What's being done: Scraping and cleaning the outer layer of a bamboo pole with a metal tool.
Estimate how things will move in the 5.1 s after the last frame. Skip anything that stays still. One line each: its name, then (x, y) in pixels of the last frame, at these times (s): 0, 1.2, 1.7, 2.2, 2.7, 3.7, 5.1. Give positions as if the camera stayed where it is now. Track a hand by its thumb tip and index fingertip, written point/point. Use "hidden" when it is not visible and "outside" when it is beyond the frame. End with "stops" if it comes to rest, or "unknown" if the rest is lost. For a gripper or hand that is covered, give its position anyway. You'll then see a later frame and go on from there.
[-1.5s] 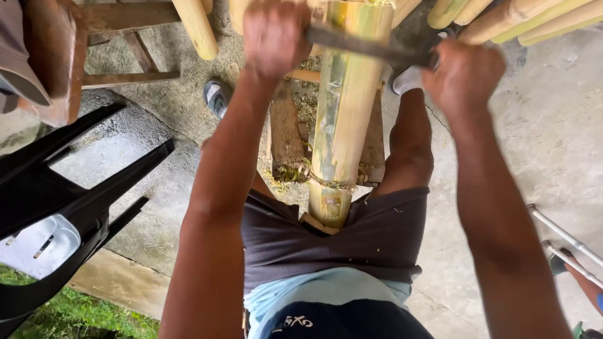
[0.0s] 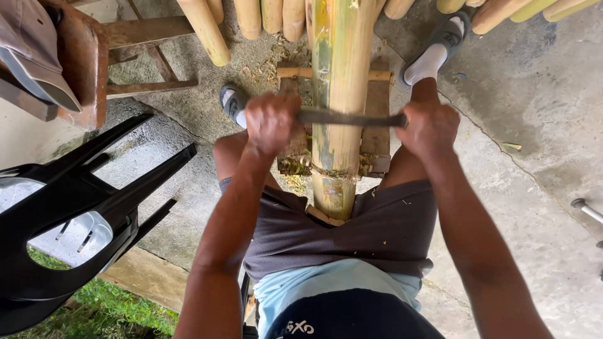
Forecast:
long metal scraping knife with dark handle: (352, 119) (352, 98) (359, 114) (369, 26) (351, 199) (351, 27) outside
left hand: (308, 106)/(289, 118) (307, 72)/(289, 87) (311, 92)/(296, 108) outside/(295, 14) (304, 184)/(295, 194) (279, 15)/(279, 16) outside
right hand: (398, 120)/(405, 118) (404, 99)/(410, 93) (402, 115)/(407, 110) (426, 37)/(430, 33) (397, 190)/(403, 196) (413, 37)/(422, 28) unknown

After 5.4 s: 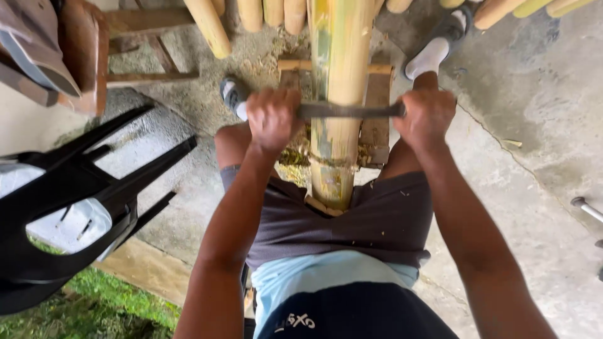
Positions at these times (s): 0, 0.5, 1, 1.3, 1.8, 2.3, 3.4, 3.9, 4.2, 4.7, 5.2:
long metal scraping knife with dark handle: (351, 111) (353, 69) (354, 31) (348, 160) (361, 18) (351, 78) (364, 16) (350, 167) (355, 142) (355, 149) (355, 168)
left hand: (288, 97)/(288, 109) (289, 44)/(286, 64) (308, 9)/(280, 32) (298, 144)/(290, 157) outside/(289, 13) (293, 56)/(284, 75) (298, 16)/(292, 21) (325, 169)/(300, 163) (325, 146)/(296, 139) (328, 157)/(299, 155) (328, 169)/(302, 168)
right hand: (397, 108)/(403, 107) (400, 77)/(409, 73) (414, 43)/(423, 42) (393, 152)/(403, 159) (431, 30)/(434, 24) (409, 80)/(414, 76) unknown

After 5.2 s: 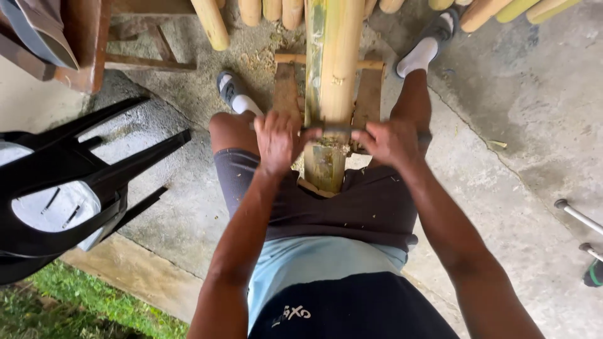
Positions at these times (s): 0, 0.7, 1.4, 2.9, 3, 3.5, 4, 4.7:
long metal scraping knife with dark handle: (347, 131) (353, 112) (352, 129) (350, 109) (351, 131) (351, 135) (354, 105) (354, 116)
left hand: (321, 128)/(295, 127) (330, 117)/(306, 116) (332, 130)/(308, 130) (321, 105)/(302, 97) (321, 122)/(306, 113) (323, 125)/(308, 117) (326, 106)/(309, 99) (320, 109)/(306, 105)
right hand: (354, 132)/(375, 139) (360, 123)/(382, 130) (362, 133)/(383, 138) (356, 115)/(378, 129) (355, 133)/(376, 144) (359, 133)/(383, 142) (365, 120)/(389, 131) (356, 122)/(380, 133)

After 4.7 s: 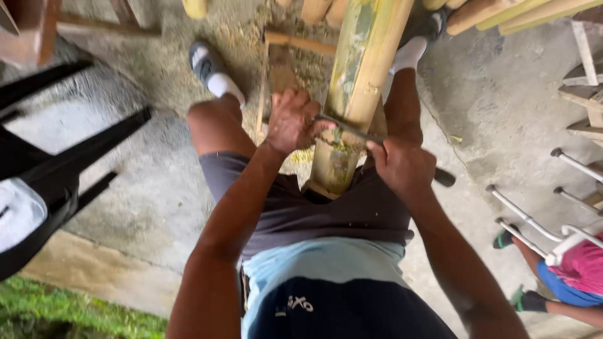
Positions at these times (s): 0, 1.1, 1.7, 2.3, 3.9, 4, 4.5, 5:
long metal scraping knife with dark handle: (367, 137) (365, 143) (391, 60) (391, 65) (404, 38) (395, 69) (376, 116) outside
left hand: (335, 127)/(314, 117) (337, 136)/(320, 122) (351, 60)/(328, 47) (353, 56)/(329, 39) (363, 36)/(339, 21) (356, 67)/(330, 52) (344, 116)/(326, 102) unknown
right hand: (369, 144)/(390, 157) (373, 148)/(394, 159) (390, 78)/(417, 94) (394, 73)/(415, 88) (412, 54)/(436, 62) (401, 81)/(425, 92) (384, 130)/(406, 143) (420, 15)/(441, 12)

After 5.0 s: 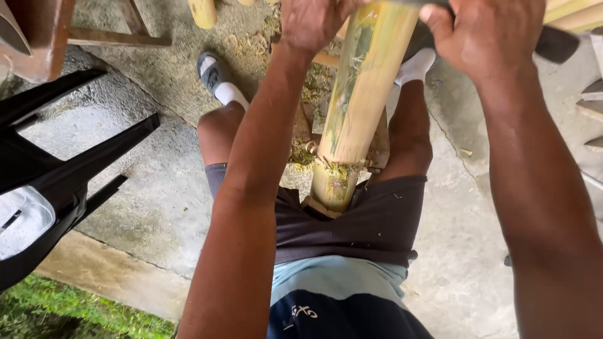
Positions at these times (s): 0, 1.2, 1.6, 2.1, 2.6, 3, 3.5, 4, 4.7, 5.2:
long metal scraping knife with dark handle: (429, 2) (376, 125) (372, 157) (373, 152) (381, 122) (382, 108) (384, 153) outside (388, 143) outside
right hand: (432, 22)/(455, 20) (380, 131)/(404, 143) (373, 155)/(397, 162) (379, 151)/(400, 160) (389, 126)/(411, 136) (389, 116)/(412, 126) (391, 162)/(415, 168) (443, 13)/(474, 26) (395, 149)/(418, 159) (454, 14)/(479, 17)

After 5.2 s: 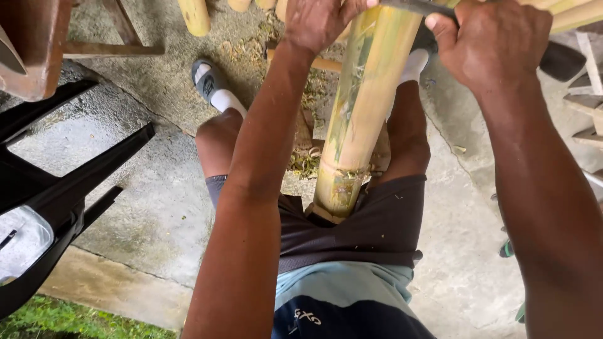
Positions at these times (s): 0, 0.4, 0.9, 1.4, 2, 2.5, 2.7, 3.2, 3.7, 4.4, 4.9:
long metal scraping knife with dark handle: (435, 8) (432, 28) (377, 163) (435, 17) (418, 61) (428, 35) (424, 54) (417, 71) (381, 164) (408, 102) (400, 104)
right hand: (442, 28)/(468, 29) (430, 39)/(469, 55) (376, 165)/(400, 175) (435, 33)/(470, 45) (418, 74)/(447, 88) (427, 49)/(461, 60) (427, 69)/(457, 81) (417, 83)/(449, 95) (382, 171)/(403, 182) (407, 113)/(435, 124) (399, 113)/(421, 131)

